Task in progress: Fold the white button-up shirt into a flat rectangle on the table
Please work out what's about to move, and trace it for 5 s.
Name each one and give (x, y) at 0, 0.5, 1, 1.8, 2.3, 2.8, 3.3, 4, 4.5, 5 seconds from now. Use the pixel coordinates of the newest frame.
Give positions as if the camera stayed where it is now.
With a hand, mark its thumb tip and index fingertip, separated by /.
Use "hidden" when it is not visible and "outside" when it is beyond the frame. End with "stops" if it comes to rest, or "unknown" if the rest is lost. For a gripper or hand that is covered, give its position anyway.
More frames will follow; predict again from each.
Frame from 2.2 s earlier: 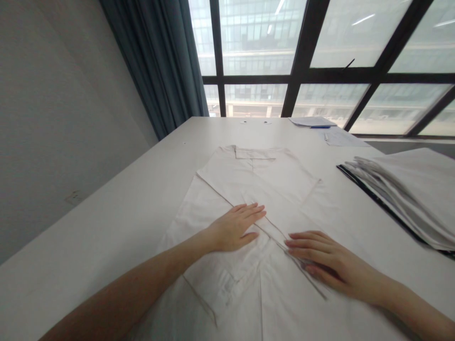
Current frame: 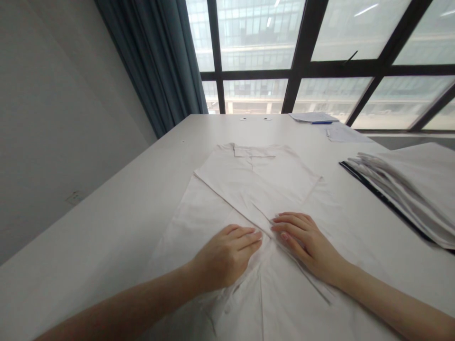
left hand: (252, 253)/(265, 246) (255, 259)/(268, 253) (247, 254)/(263, 250) (243, 239)/(257, 235) (253, 256)/(256, 228) (255, 257)/(258, 230) (251, 267)/(265, 244) (252, 277)/(271, 252) (251, 279)/(271, 264) (251, 278)/(272, 265)
right hand: (283, 236)/(272, 232) (279, 247)/(262, 236) (279, 248)/(263, 240) (277, 252)/(262, 243) (275, 258)/(258, 245) (280, 251)/(265, 244) (284, 240)/(269, 233) stops

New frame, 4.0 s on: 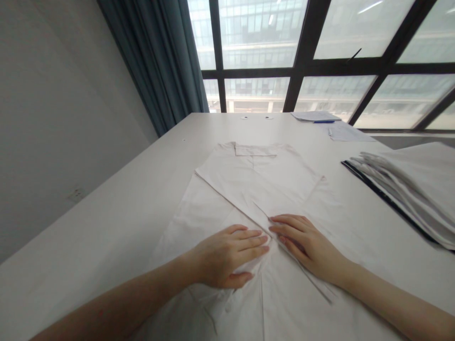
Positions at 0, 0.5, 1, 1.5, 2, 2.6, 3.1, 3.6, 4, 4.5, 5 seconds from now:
white button-up shirt: (259, 235) (259, 235) (259, 235) (259, 235) (259, 235) (259, 235) (255, 209) (259, 213) (262, 246) (259, 221) (262, 222)
left hand: (253, 276)/(272, 251) (251, 277)/(272, 263) (251, 276)/(273, 263) (251, 276)/(272, 264) (253, 277)/(270, 265) (210, 163)/(216, 158) (219, 145)/(217, 143) (193, 137)/(190, 138) (177, 248)/(195, 239) (202, 209)/(214, 194) (232, 217)/(239, 207)
right hand: (283, 239)/(269, 231) (283, 238)/(268, 232) (283, 238)/(268, 231) (284, 239)/(268, 232) (284, 237)/(268, 231) (303, 160)/(304, 153) (286, 141)/(287, 142) (347, 144)/(344, 143) (377, 267)/(354, 255) (334, 217)/(315, 206) (314, 216)/(305, 208)

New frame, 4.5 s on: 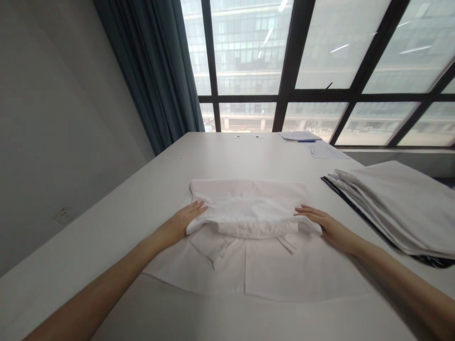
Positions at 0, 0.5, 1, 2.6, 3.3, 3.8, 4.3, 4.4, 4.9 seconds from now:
left hand: (196, 224)/(208, 210) (223, 230)/(229, 220) (201, 254)/(220, 246) (188, 230)/(191, 224) (191, 228)/(193, 214) (192, 235)/(197, 227) (192, 234)/(189, 238) (193, 235)/(186, 242) (215, 280)/(229, 258)
right hand: (310, 227)/(295, 218) (291, 226)/(284, 220) (308, 270)/(293, 256) (319, 228)/(317, 223) (315, 223)/(313, 228) (317, 235)/(323, 232) (320, 245)/(318, 237) (318, 248)/(315, 241) (295, 280)/(280, 266)

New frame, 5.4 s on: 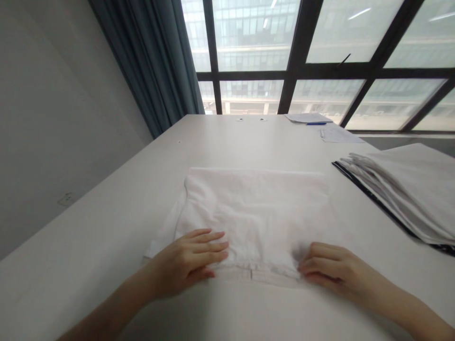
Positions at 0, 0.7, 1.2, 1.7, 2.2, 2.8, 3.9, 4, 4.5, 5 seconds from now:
left hand: (214, 273)/(231, 258) (209, 265)/(227, 261) (212, 261)/(229, 256) (214, 260)/(234, 253) (207, 281)/(240, 271) (216, 279)/(233, 274) (216, 271)/(233, 244) (217, 273)/(234, 244) (208, 237)/(221, 231) (230, 224)/(237, 204)
right hand: (308, 279)/(301, 279) (320, 271)/(301, 270) (323, 265)/(301, 263) (313, 266)/(293, 265) (315, 276)/(295, 273) (313, 268)/(292, 266) (300, 261)/(283, 240) (298, 271)/(279, 241) (314, 242)/(300, 240) (276, 223)/(265, 204)

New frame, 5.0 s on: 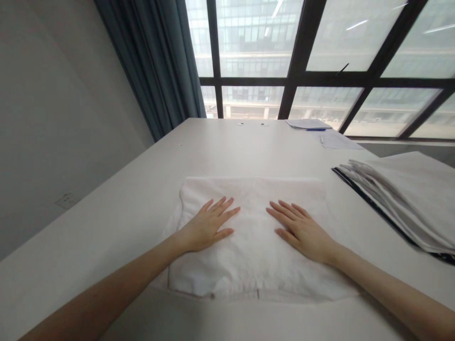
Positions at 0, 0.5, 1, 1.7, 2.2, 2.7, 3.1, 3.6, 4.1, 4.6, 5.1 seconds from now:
left hand: (232, 230)/(239, 210) (186, 188)/(184, 177) (187, 180)/(186, 169) (212, 190)/(215, 179) (218, 198)/(218, 185) (253, 199)/(256, 185) (257, 199)/(257, 184) (258, 200)/(254, 183) (223, 192)/(222, 179) (201, 185)/(200, 175) (185, 180)/(187, 175)
right hand: (277, 229)/(267, 210) (321, 196)/(319, 184) (314, 182)/(313, 173) (302, 183)/(296, 172) (287, 195)/(283, 183) (287, 195)/(284, 182) (282, 197)/(273, 188) (267, 193)/(262, 182) (289, 194)/(286, 181) (310, 189)/(311, 179) (317, 187)/(316, 182)

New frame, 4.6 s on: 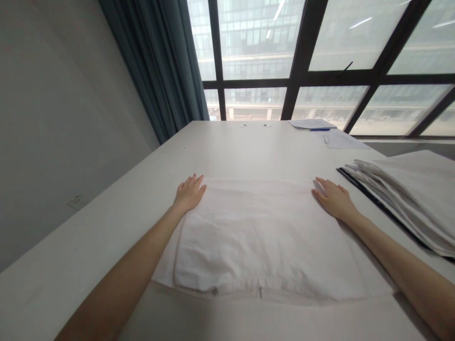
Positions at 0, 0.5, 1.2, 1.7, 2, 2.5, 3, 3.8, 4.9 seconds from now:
left hand: (204, 185)/(203, 176) (189, 181)/(191, 176) (192, 182)/(195, 178) (192, 182)/(195, 178) (192, 182)/(195, 178) (193, 182)/(194, 176) (198, 213)/(197, 202) (198, 230)/(200, 215) (233, 301)/(228, 278)
right hand: (314, 189)/(315, 179) (321, 188)/(321, 182) (321, 187)/(318, 184) (318, 193)/(317, 186) (321, 199)/(315, 189) (324, 196)/(323, 185) (320, 303)/(291, 263) (324, 291)/(300, 276) (324, 302)/(297, 278)

